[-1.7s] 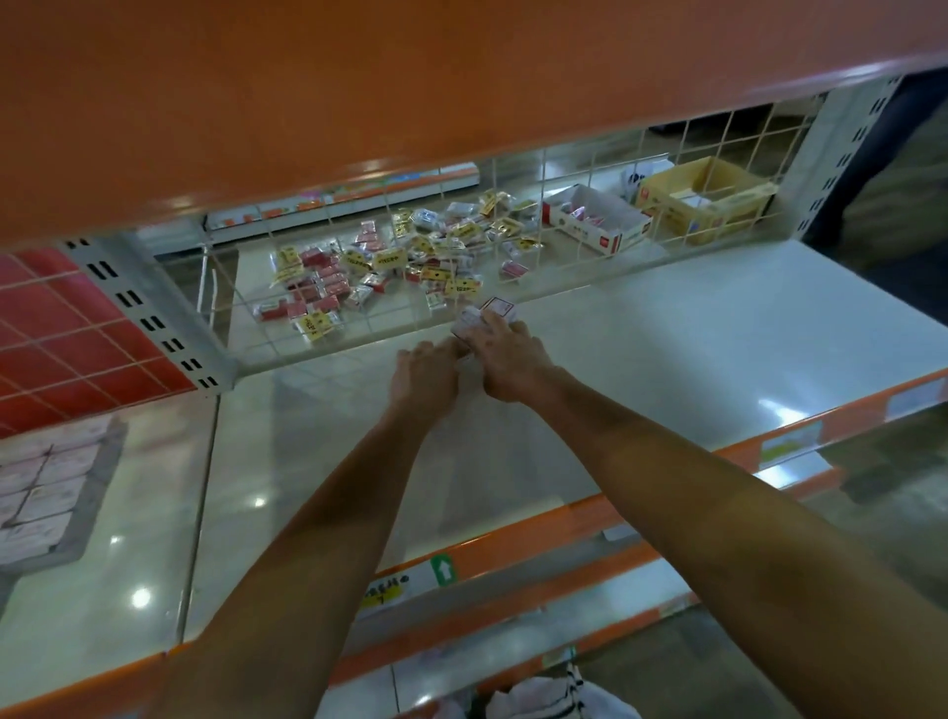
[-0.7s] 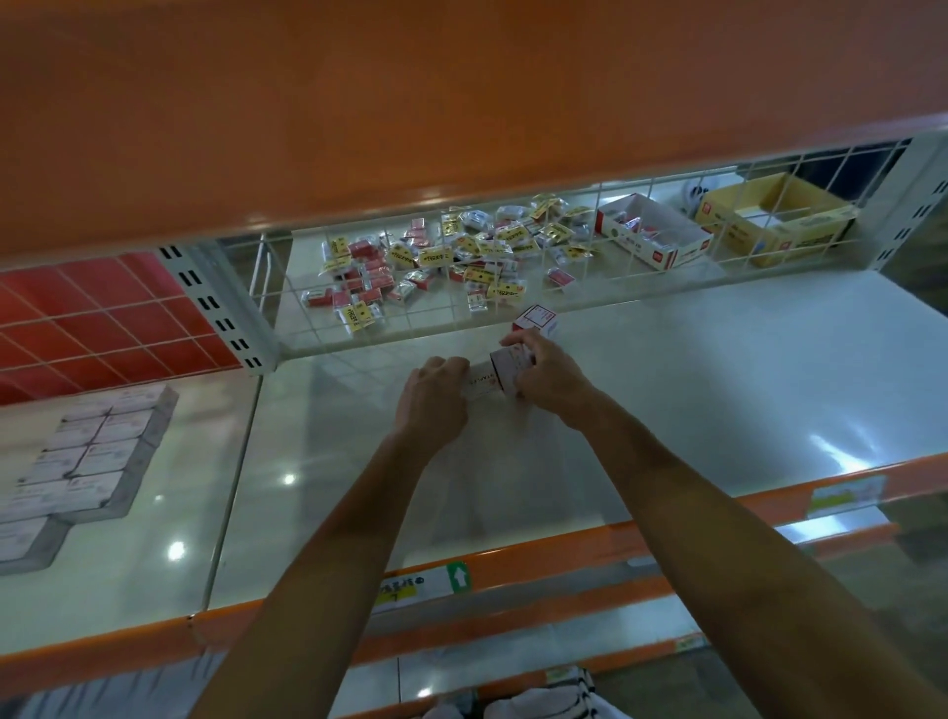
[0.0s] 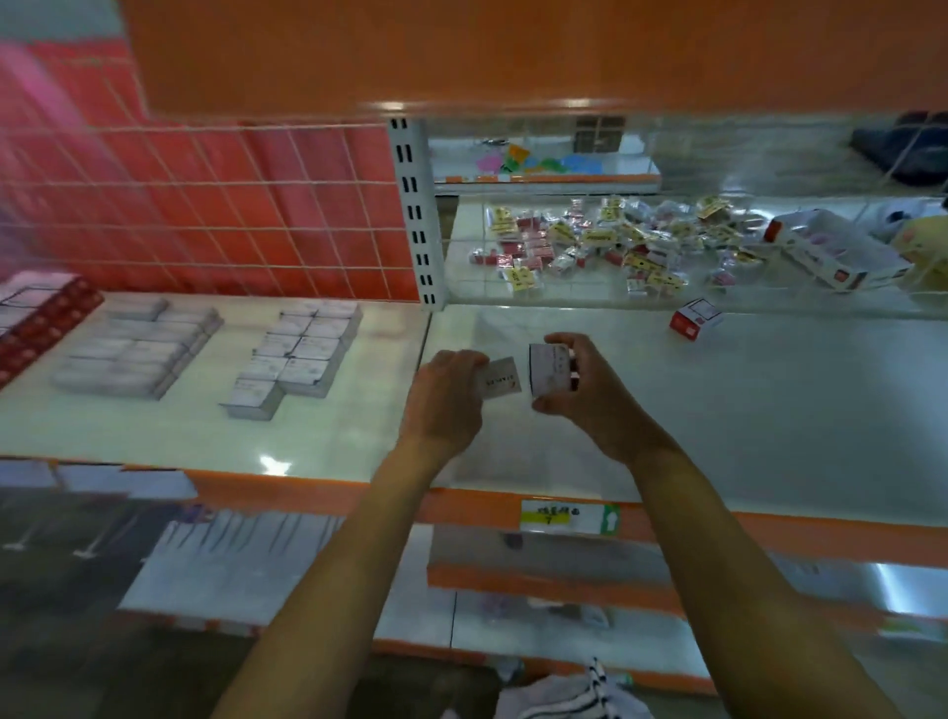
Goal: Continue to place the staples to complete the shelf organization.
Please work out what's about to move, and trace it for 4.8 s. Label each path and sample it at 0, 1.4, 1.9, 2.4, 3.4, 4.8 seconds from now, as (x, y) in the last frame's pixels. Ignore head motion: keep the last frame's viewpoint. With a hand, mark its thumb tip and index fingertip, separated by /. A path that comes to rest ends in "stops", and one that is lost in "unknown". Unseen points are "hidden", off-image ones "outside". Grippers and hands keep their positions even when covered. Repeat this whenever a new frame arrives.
white staple box: (550, 369) (305, 410) (309, 408) (286, 402) stops
flat grey-white STAPLES box: (499, 378) (159, 425) (202, 387) (208, 373) (114, 342) (175, 315)
left hand: (471, 381)/(480, 352) (132, 448)/(136, 398) (187, 403)/(188, 361) (200, 387)/(194, 348) (84, 319)/(106, 330) (100, 329)/(113, 302)
right hand: (531, 407)/(544, 345) (294, 435)/(289, 391) (300, 416)/(306, 387) (267, 392)/(263, 368) (122, 359)/(90, 320) (179, 327)/(191, 297)

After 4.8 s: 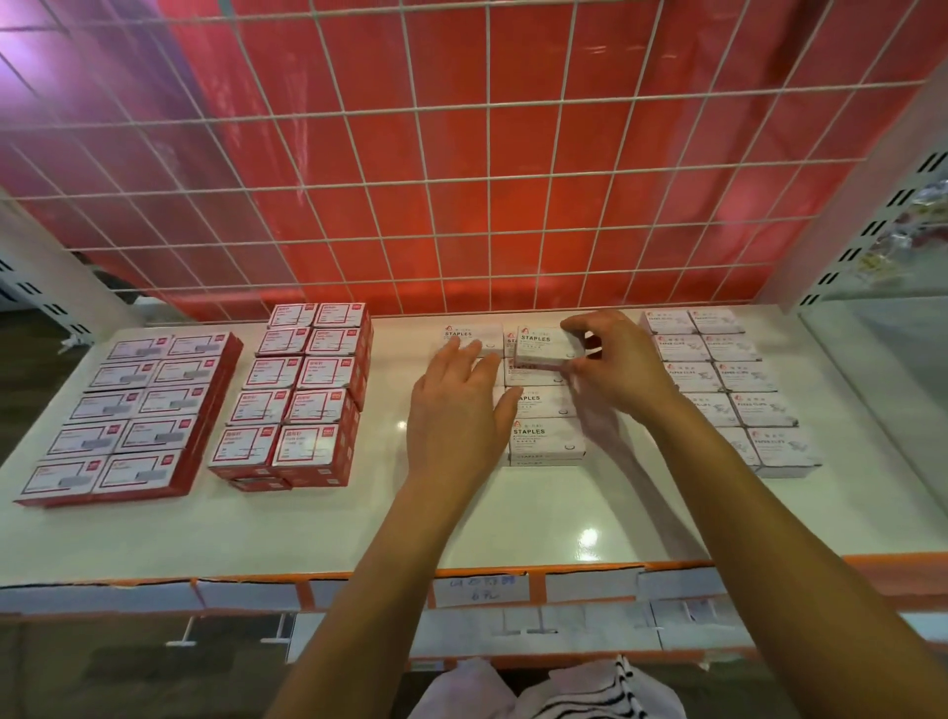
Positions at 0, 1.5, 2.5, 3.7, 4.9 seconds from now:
left hand: (515, 380)/(493, 339) (701, 376)/(697, 314) outside outside outside
right hand: (565, 363)/(561, 321) (717, 382)/(729, 338) outside outside outside

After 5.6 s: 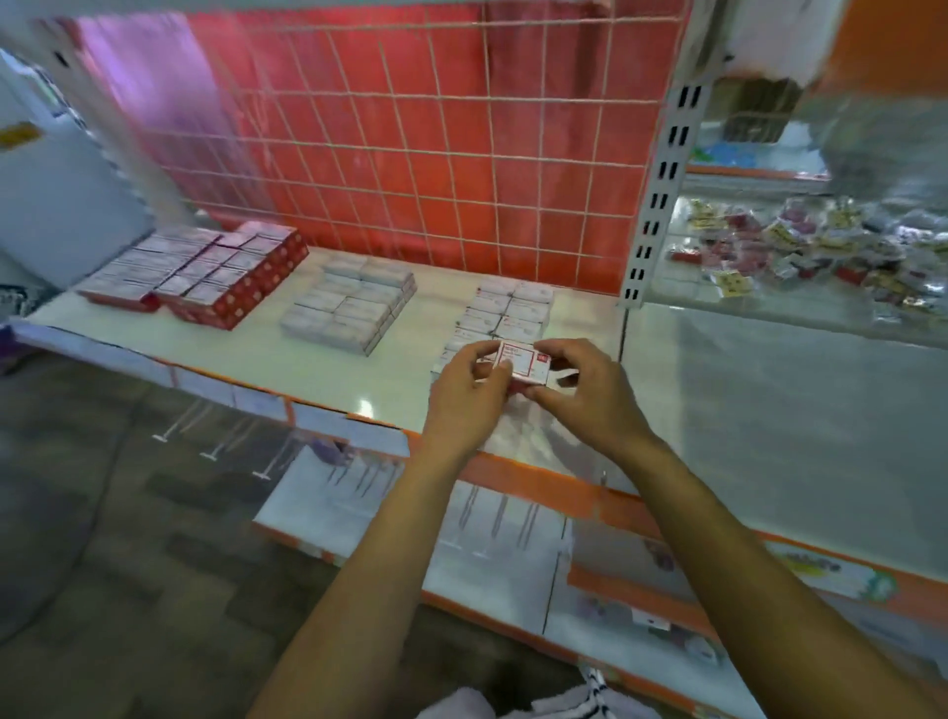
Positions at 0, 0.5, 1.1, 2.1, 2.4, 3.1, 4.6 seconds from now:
red and white staple box: (521, 363) (313, 385) (190, 319) (277, 226) (273, 227) stops
left hand: (504, 361)/(504, 344) (286, 382)/(295, 367) (168, 312)/(171, 301) (222, 253)/(229, 232) (224, 255)/(234, 232) (219, 216)/(238, 225) (176, 232)/(231, 247)
right hand: (523, 389)/(533, 343) (314, 403)/(324, 361) (177, 326)/(198, 298) (271, 231)/(284, 209) (266, 233)/(277, 214) (260, 215)/(277, 221) (229, 250)/(229, 254)

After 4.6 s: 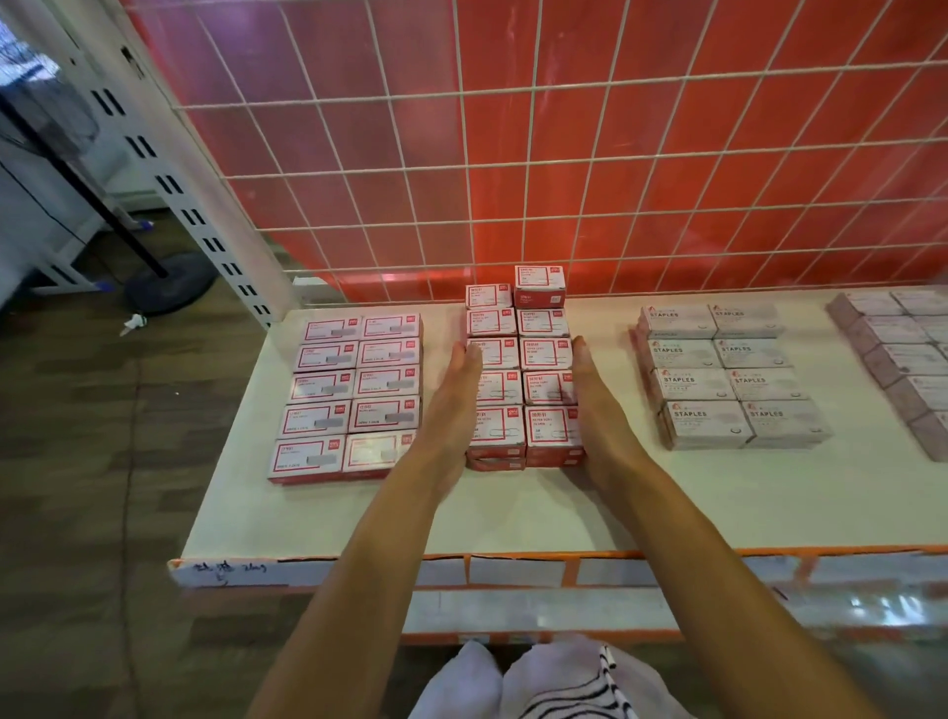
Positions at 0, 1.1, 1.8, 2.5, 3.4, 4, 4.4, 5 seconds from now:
left hand: (491, 340)/(498, 333) (531, 449)/(474, 346) (347, 352)/(341, 331) (290, 342)/(330, 343) (391, 474)/(375, 360) (336, 486)/(317, 360) (329, 477)/(310, 358) (354, 479)/(333, 351)
right hand: (571, 346)/(526, 348) (543, 455)/(565, 373) (371, 405)/(383, 337) (386, 358)/(393, 340) (384, 323)/(389, 327) (346, 325)/(347, 326) (334, 325)/(342, 333) (373, 349)/(379, 310)

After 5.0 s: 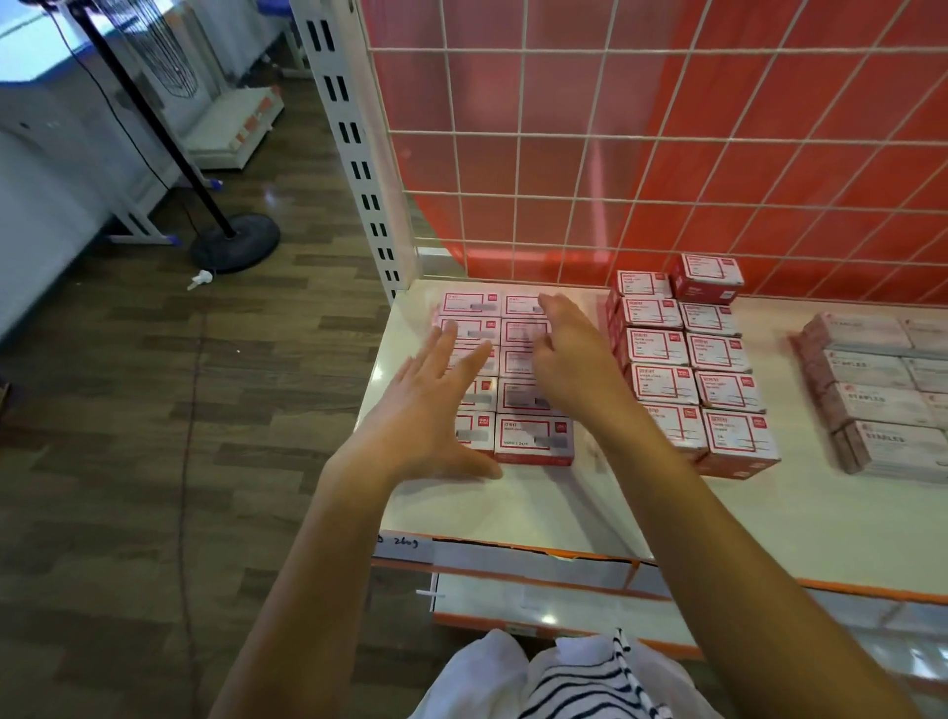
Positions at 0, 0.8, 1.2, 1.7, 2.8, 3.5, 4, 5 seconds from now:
left hand: (507, 463)/(490, 325) (553, 456)/(520, 338) (614, 393)/(626, 302) (847, 409)/(883, 320) (913, 366)/(881, 304) outside outside outside
right hand: (534, 328)/(536, 288) (551, 410)/(546, 366) (620, 393)/(636, 322) (864, 410)/(881, 343) outside outside outside outside

